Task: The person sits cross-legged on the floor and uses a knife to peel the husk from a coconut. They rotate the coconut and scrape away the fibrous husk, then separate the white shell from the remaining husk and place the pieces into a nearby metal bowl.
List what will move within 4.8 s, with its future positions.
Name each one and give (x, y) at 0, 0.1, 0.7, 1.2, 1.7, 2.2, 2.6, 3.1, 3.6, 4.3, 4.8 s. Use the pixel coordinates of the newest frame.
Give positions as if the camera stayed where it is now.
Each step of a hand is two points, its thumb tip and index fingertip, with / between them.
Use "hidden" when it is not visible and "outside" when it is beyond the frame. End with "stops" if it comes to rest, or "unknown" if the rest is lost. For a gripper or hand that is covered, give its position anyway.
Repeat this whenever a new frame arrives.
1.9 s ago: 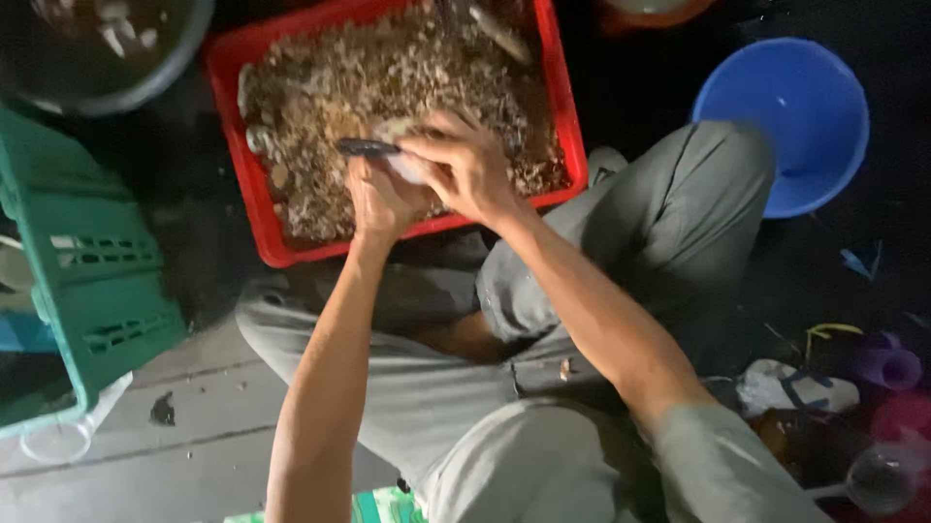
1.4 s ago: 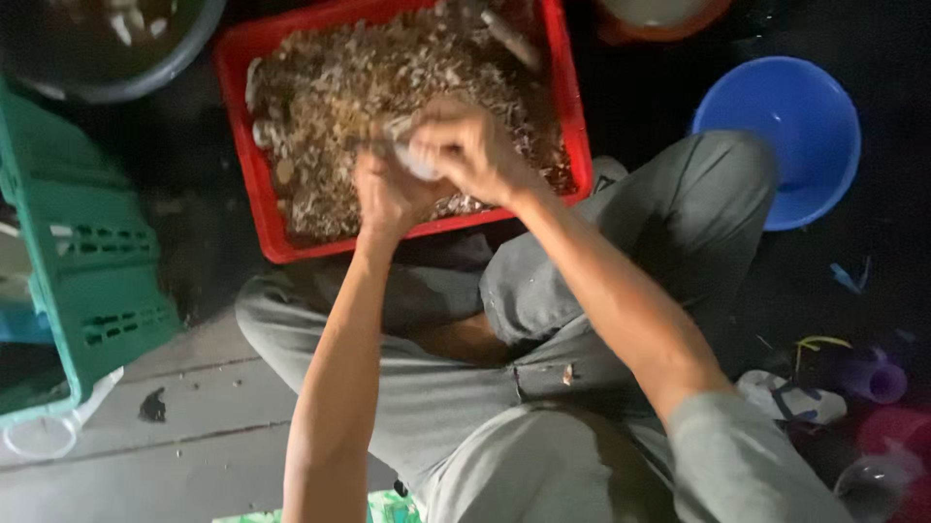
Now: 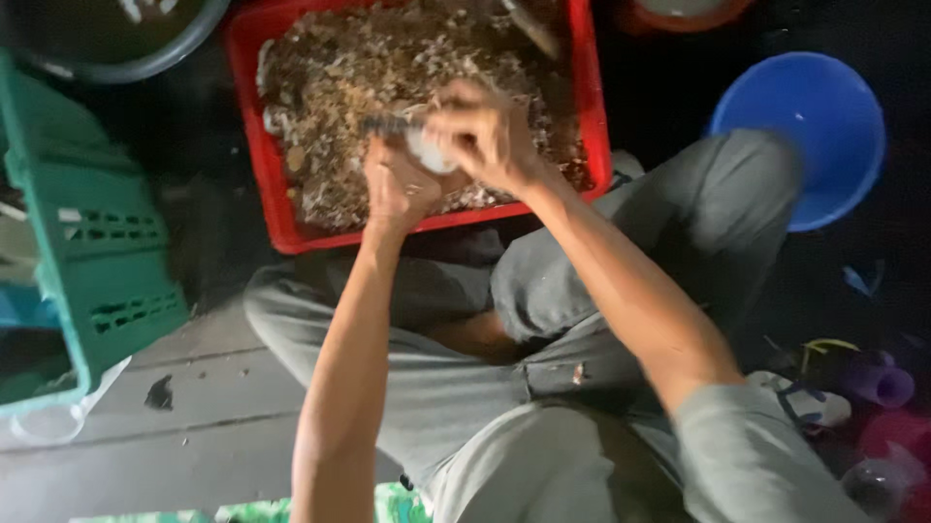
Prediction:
small dark peeling knife: (407, 128) (423, 119) (427, 130) (470, 103) (394, 132) (442, 103) (455, 108) (431, 105) (430, 106) (462, 96) (396, 136)
left hand: (465, 174)/(417, 127) (464, 173)/(410, 124) (425, 145)/(387, 108) (454, 178)/(367, 103) (451, 162)/(409, 115) (448, 165)/(390, 100) (462, 192)/(378, 99) (457, 182)/(383, 113) (460, 191)/(399, 113) (453, 196)/(390, 101) (458, 176)/(414, 115)
right hand: (434, 135)/(428, 128) (436, 135)/(432, 131) (449, 137)/(444, 125) (476, 122)/(466, 113) (420, 126)/(421, 124) (455, 125)/(448, 107) (467, 128)/(458, 117) (434, 124)/(428, 120) (433, 127)/(427, 125) (464, 121)/(459, 111) (422, 126)/(422, 128)

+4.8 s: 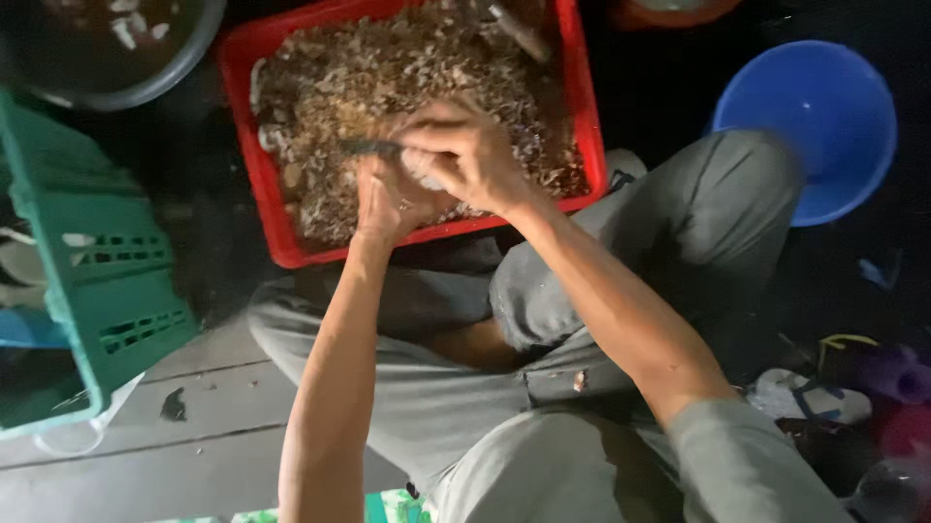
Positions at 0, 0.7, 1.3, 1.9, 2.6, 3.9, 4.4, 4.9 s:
small dark peeling knife: (390, 148) (419, 142) (422, 138) (416, 138) (410, 121) (417, 138) (399, 110) (411, 120)
left hand: (453, 185)/(407, 126) (443, 185)/(404, 129) (446, 181)/(378, 121) (449, 191)/(405, 132) (449, 186)/(392, 129) (442, 182)/(389, 133) (454, 188)/(384, 122) (454, 189)/(401, 137)
right hand: (414, 138)/(415, 139) (428, 156)/(421, 146) (448, 142)/(442, 139) (433, 147)/(428, 144) (422, 146)/(420, 141) (437, 139)/(436, 140) (400, 133)/(401, 127) (414, 138)/(415, 128)

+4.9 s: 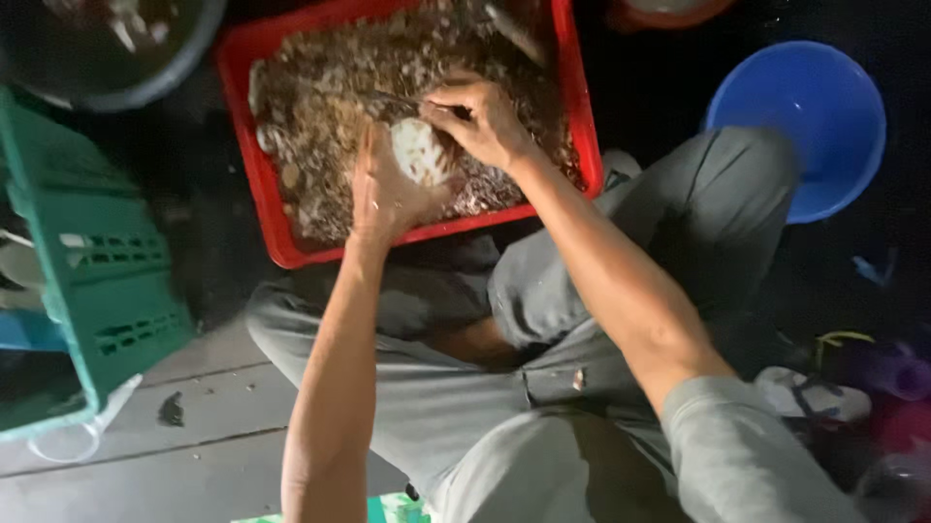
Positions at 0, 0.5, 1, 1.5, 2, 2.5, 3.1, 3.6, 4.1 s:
white peeled coconut: (420, 151) (413, 139) (409, 126) (420, 140) (416, 126) (419, 132) (418, 137) (406, 145) (415, 140)
small dark peeling knife: (413, 103) (407, 93) (427, 98) (407, 110) (432, 101) (402, 106) (438, 97) (387, 133) (420, 113)
left hand: (457, 175)/(403, 121) (446, 174)/(391, 128) (445, 162)/(381, 109) (446, 177)/(375, 108) (443, 171)/(380, 109) (453, 175)/(386, 114) (454, 169)/(389, 97) (445, 166)/(388, 115) (436, 174)/(379, 111)
right hand: (417, 122)/(418, 113) (419, 129)/(419, 123) (429, 125)/(424, 111) (424, 134)/(420, 122) (437, 137)/(433, 120) (409, 121)/(406, 113) (442, 109)/(433, 98) (426, 126)/(418, 115) (437, 120)/(430, 104)

